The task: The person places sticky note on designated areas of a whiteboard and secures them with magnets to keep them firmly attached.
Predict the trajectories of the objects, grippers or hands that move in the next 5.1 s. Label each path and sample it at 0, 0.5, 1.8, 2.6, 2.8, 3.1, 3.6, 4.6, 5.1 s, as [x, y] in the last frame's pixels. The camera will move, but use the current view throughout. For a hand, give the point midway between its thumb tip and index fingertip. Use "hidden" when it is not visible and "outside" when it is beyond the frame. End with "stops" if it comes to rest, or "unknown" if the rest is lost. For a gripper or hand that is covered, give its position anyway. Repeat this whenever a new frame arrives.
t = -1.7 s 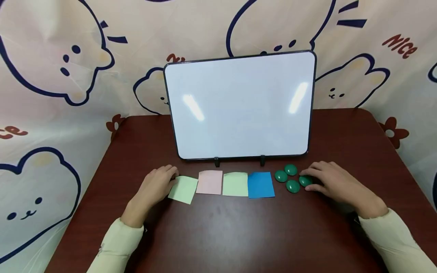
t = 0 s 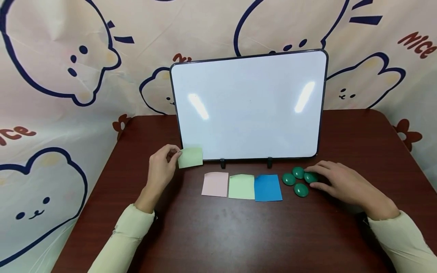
light green sticky note: [190, 157] [196, 149] [204, 148] stops
round green magnet: [311, 177] [310, 178] [308, 175] [301, 172] [296, 171] [291, 170] [283, 169] [267, 166] [259, 165]
left hand: [176, 152] [181, 144] [189, 141] stops
right hand: [304, 178] [303, 179] [302, 176] [295, 173] [291, 172] [286, 172] [278, 171] [261, 168] [254, 168]

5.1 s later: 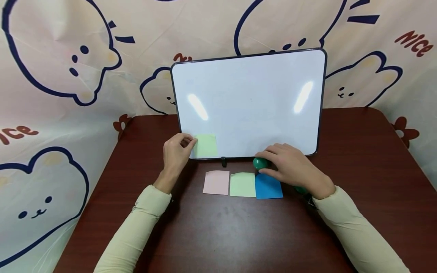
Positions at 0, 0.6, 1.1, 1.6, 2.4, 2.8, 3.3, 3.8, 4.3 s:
round green magnet: [259, 163] [245, 161] [237, 161] [227, 159] [217, 152] [212, 149] [206, 146] [202, 140] [202, 138]
right hand: [254, 166] [240, 164] [232, 163] [220, 161] [211, 153] [207, 150] [201, 147] [197, 140] [197, 138]

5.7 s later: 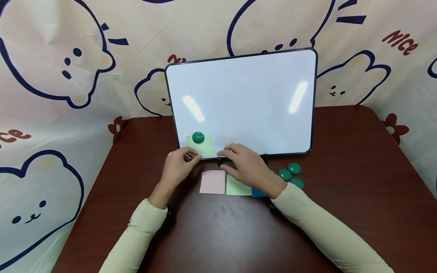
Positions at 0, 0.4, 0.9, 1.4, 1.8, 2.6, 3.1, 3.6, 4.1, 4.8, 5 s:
left hand: [195, 156] [202, 168] [200, 170] [199, 173] [200, 174] [200, 175] [200, 172] [199, 171] [198, 169] stops
right hand: [216, 162] [233, 164] [264, 163] [289, 166] [290, 170] stops

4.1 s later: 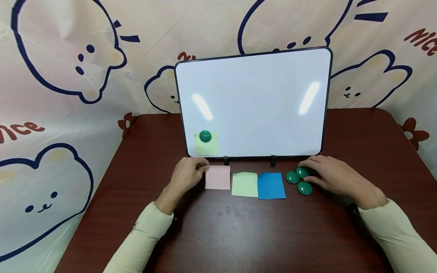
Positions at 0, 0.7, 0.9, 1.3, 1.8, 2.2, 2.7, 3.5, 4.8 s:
pink sticky note: [218, 177] [218, 174] [218, 173] [218, 172] [218, 171] [220, 171] [218, 169] [222, 163] [232, 148]
left hand: [204, 167] [203, 165] [203, 165] [203, 164] [203, 163] [204, 164] [203, 162] [206, 158] [217, 142]

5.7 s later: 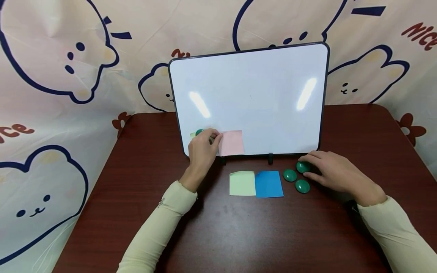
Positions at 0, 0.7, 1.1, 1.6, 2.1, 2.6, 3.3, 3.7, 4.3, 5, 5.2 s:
round green magnet: [302, 167] [300, 164] [295, 163] [283, 163] [273, 162] [264, 160] [254, 159] [247, 156] [240, 147] [232, 142] [232, 140]
right hand: [299, 169] [296, 167] [291, 165] [279, 165] [268, 165] [259, 163] [249, 161] [242, 158] [234, 149] [224, 142] [225, 141]

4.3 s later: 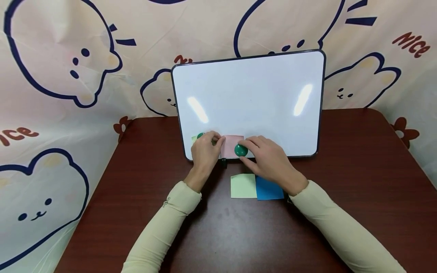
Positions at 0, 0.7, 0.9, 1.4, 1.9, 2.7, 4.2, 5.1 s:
round green magnet: [241, 150] [233, 145] [233, 143] [232, 141] stops
left hand: [218, 138] [218, 138] [218, 138] [217, 138] [217, 138] [216, 139] [229, 175] [228, 175]
right hand: [235, 152] [226, 145] [227, 145] [226, 142] [225, 139] [234, 143] [284, 174] [295, 189]

